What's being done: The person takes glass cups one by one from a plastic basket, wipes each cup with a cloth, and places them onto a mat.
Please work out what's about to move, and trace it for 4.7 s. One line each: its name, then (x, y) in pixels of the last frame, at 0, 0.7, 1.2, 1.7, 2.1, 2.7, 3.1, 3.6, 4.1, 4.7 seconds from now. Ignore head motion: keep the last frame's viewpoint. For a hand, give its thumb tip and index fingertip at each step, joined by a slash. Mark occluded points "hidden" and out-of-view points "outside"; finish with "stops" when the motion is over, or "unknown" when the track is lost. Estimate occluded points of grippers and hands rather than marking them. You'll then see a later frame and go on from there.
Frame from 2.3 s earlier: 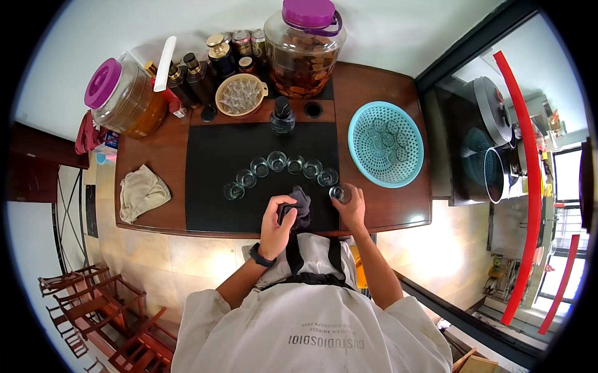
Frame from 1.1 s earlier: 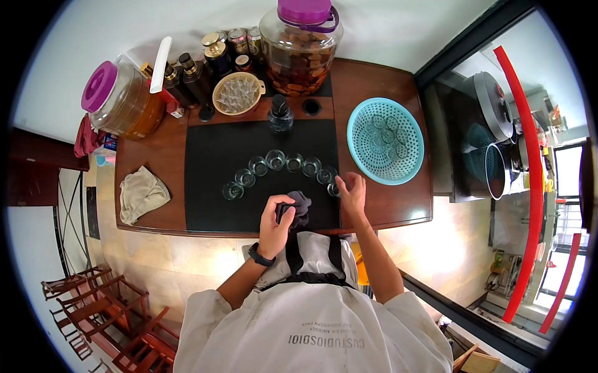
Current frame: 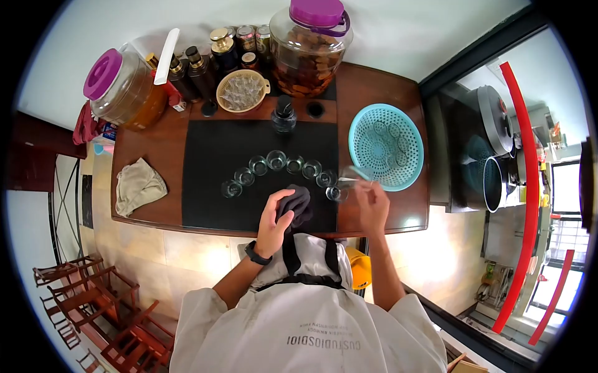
dark gray cloth: (296, 205) (295, 210) (291, 215) (294, 207) (298, 217) (298, 219) (306, 209) (299, 212) (296, 209) (314, 224)
clear glass cup: (355, 178) (309, 227) (305, 227) (317, 217) (324, 226) (310, 231) (310, 236) (305, 231) (306, 232) (316, 239)
left hand: (293, 213)/(293, 193) (299, 217)/(296, 214) (293, 212)/(291, 209) (282, 225)/(292, 200) (298, 233)/(296, 201) (292, 208)/(299, 203) (305, 229)/(306, 219) (290, 199)/(292, 193) (295, 228)/(293, 218) (310, 239)/(313, 206)
right hand: (358, 189)/(358, 187) (302, 235)/(305, 221) (295, 243)/(305, 213) (313, 230)/(326, 206) (325, 234)/(323, 216) (299, 241)/(310, 215) (317, 221)/(303, 226) (295, 238)/(311, 212) (313, 227)/(304, 220) (332, 226)/(308, 231)

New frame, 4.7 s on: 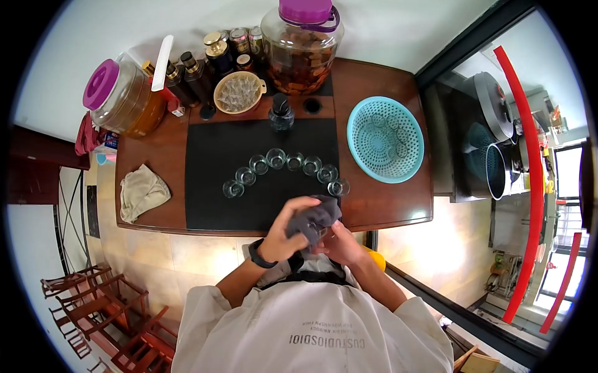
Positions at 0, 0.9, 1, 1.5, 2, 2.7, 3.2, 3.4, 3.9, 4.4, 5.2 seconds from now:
dark gray cloth: (313, 217) (292, 199) (289, 199) (305, 211) (310, 209) (307, 216) (308, 215) (310, 217) (309, 218) (309, 219) (306, 214)
clear glass cup: (318, 233) (325, 219) (329, 217) (325, 215) (326, 220) (323, 221) (323, 220) (327, 225) (327, 226) (325, 224) (324, 220)
left hand: (309, 232)/(312, 200) (265, 196)/(284, 170) (266, 191)/(283, 169) (303, 206)/(309, 186) (307, 211)/(310, 189) (316, 226)/(316, 196) (312, 210)/(315, 202) (321, 224)/(323, 212) (322, 219)/(321, 210) (320, 217)/(319, 207) (312, 226)/(310, 185)
right hand: (333, 219)/(309, 226) (331, 239)/(316, 209) (323, 239)/(323, 205) (314, 224)/(324, 201) (316, 234)/(332, 202) (326, 219)/(326, 210) (321, 218)/(327, 204) (330, 218)/(327, 210) (325, 225)/(330, 214) (324, 224)/(330, 210) (316, 231)/(332, 207)

